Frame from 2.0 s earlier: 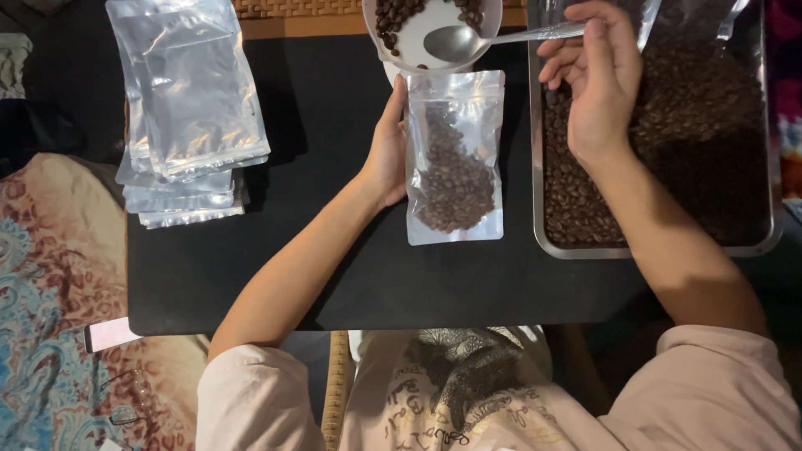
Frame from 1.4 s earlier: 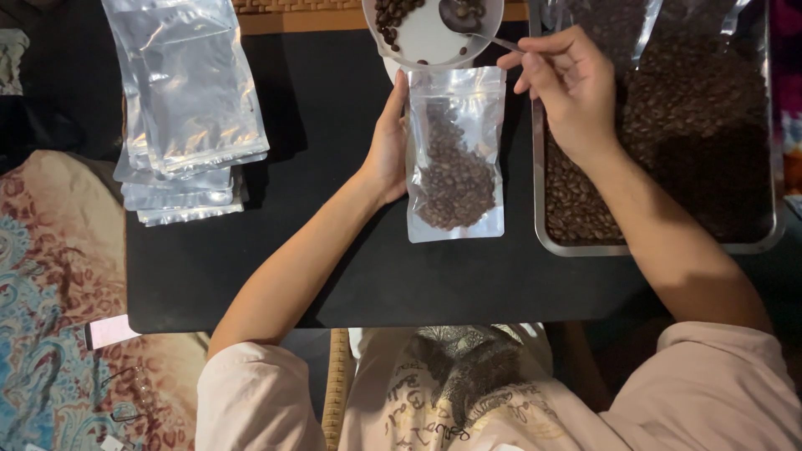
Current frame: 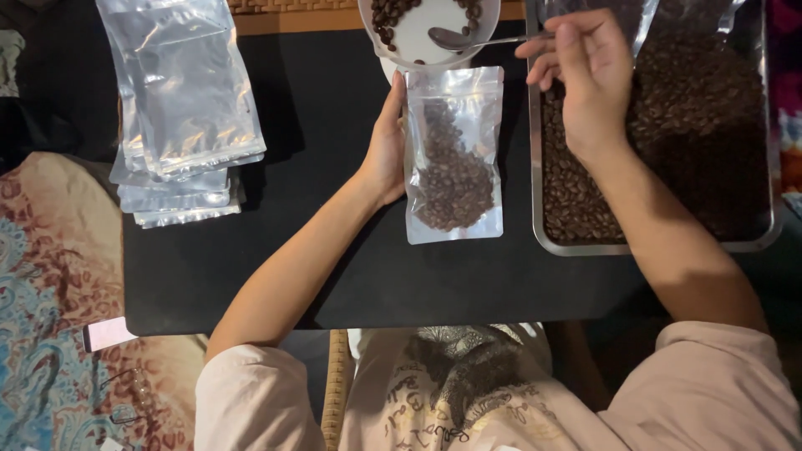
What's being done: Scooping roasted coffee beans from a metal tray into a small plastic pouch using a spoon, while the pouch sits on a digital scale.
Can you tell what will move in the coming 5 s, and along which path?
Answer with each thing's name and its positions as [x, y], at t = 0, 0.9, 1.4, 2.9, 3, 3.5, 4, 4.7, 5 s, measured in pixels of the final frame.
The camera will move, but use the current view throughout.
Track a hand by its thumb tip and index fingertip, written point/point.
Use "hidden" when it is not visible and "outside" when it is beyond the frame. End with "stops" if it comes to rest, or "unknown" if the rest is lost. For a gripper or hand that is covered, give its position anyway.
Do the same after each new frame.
right hand: [565, 26]/[554, 33] [554, 40]/[545, 40] [537, 48]/[532, 43] [544, 44]/[536, 40] [538, 50]/[527, 46] [525, 57]/[524, 49] [536, 48]/[534, 44] [523, 61]/[517, 45] [545, 40]/[547, 39]

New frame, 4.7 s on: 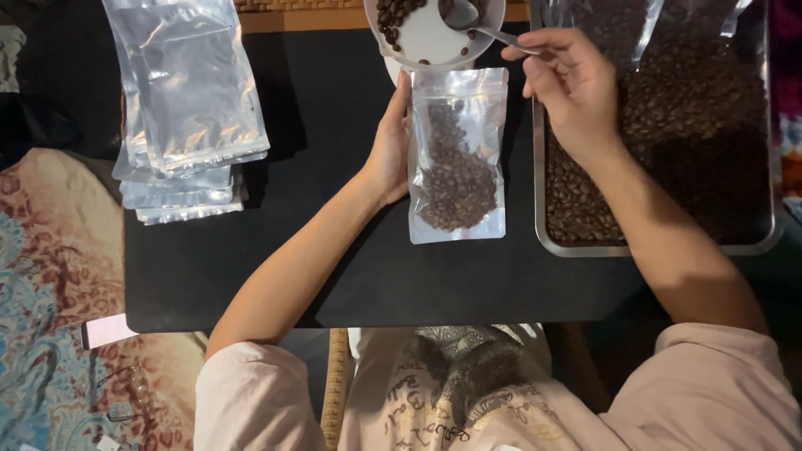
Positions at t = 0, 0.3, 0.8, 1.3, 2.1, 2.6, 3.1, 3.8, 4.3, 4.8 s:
metal spoon: [495, 35] [506, 38] [525, 41] [523, 30] [509, 35] [506, 38] [491, 25] [487, 41] [475, 12] [462, 29]
left hand: [406, 74]/[469, 81] [404, 76]/[466, 81] [404, 75]/[461, 75] [406, 75]/[465, 82] [405, 74]/[465, 76] [404, 73]/[473, 84] [408, 71]/[473, 82] [408, 72]/[464, 74] [406, 72]/[464, 75] [472, 126]/[443, 70]
right hand: [529, 61]/[523, 45] [551, 40]/[553, 40] [617, 17]/[597, 15] [599, 23]/[583, 26] [573, 32]/[552, 29] [573, 47]/[551, 41] [513, 56]/[493, 53] [546, 49]/[522, 31] [533, 35]/[523, 9] [480, 118]/[493, 57]

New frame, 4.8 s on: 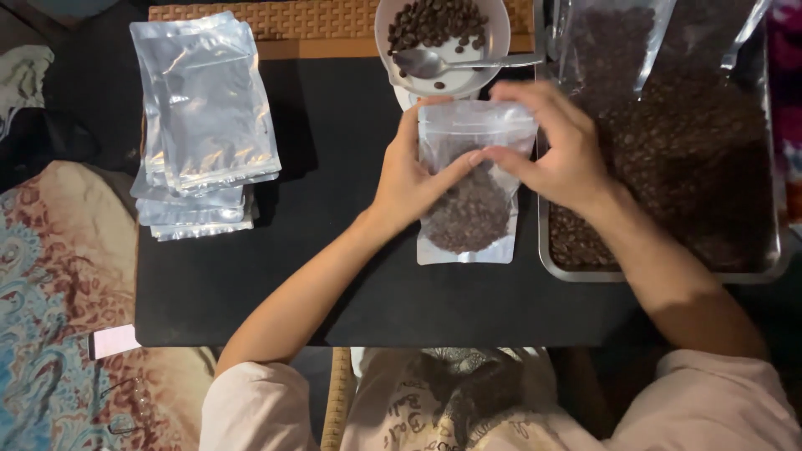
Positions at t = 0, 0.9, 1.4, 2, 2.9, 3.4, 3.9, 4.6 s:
metal spoon: [469, 64] [469, 64] [469, 64] [469, 64] [468, 68] [510, 75] [485, 88] [500, 72]
left hand: [477, 157]/[449, 103] [507, 235]/[491, 218] [496, 229]/[473, 218] [447, 137]/[432, 126] [418, 114]/[488, 133] [423, 116]/[485, 137] stops
right hand: [484, 148]/[498, 92] [477, 129]/[477, 116] [487, 124]/[482, 116] [510, 120]/[501, 112] [526, 87]/[525, 65] [563, 72]/[579, 76] [533, 86]/[511, 80] [542, 82]/[530, 74]

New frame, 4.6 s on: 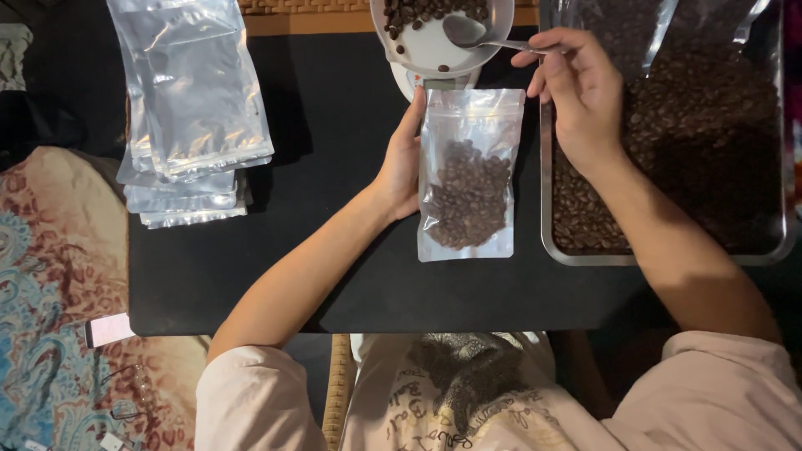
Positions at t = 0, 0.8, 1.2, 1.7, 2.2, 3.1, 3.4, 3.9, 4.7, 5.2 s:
metal spoon: [504, 44] [501, 38] [517, 32] [533, 33] [502, 40] [522, 32] [534, 39] [498, 44] [497, 51] [488, 52]
left hand: [423, 91]/[486, 110] [420, 89]/[485, 110] [411, 86]/[472, 86] [410, 85]/[471, 91] stops
right hand: [548, 55]/[535, 46] [549, 50]/[532, 42] [588, 32]/[563, 26] [626, 21]/[589, 15] [556, 50]/[537, 42] [585, 35]/[570, 30] [620, 27]/[592, 20] [551, 54]/[538, 43] [553, 59]/[535, 51] [528, 78]/[514, 61]

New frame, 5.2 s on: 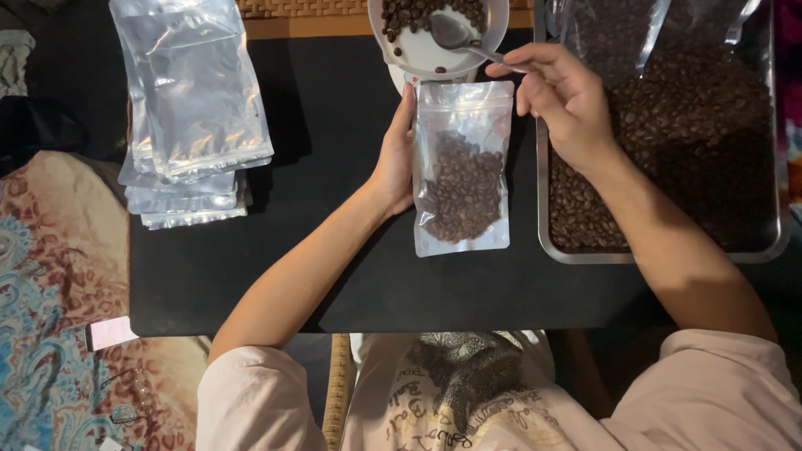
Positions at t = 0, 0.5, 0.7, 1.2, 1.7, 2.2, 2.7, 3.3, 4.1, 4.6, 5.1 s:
metal spoon: [484, 53] [501, 41] [493, 49] [485, 50] [487, 48] [489, 49] [481, 55] [506, 39] [522, 39] [476, 51] [520, 27]
right hand: [523, 78]/[509, 62] [548, 53]/[542, 52] [541, 60]/[532, 52] [528, 75]/[514, 61] [525, 79]/[511, 57] [525, 78]/[512, 61] [503, 102]/[488, 72] [547, 47]/[547, 46] [587, 32]/[575, 31] [523, 70]/[508, 61] [607, 31]/[580, 19]

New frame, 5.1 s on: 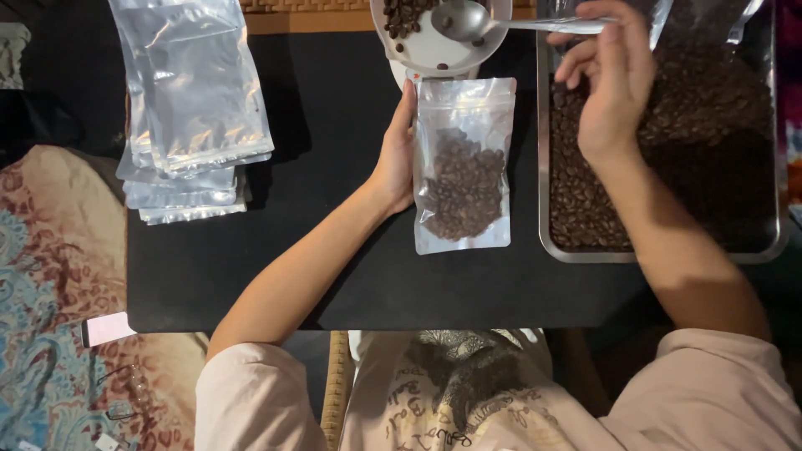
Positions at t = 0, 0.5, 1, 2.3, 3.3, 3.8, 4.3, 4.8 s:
metal spoon: [523, 24] [515, 34] [471, 54] [510, 40] [528, 30] [509, 47] [497, 40] [500, 16]
right hand: [610, 29]/[583, 16] [600, 24]/[577, 21] [534, 60]/[512, 53] [565, 37]/[558, 31] [613, 23]/[593, 9] [578, 58]/[559, 44] [515, 83]/[501, 71] [530, 65]/[515, 46]

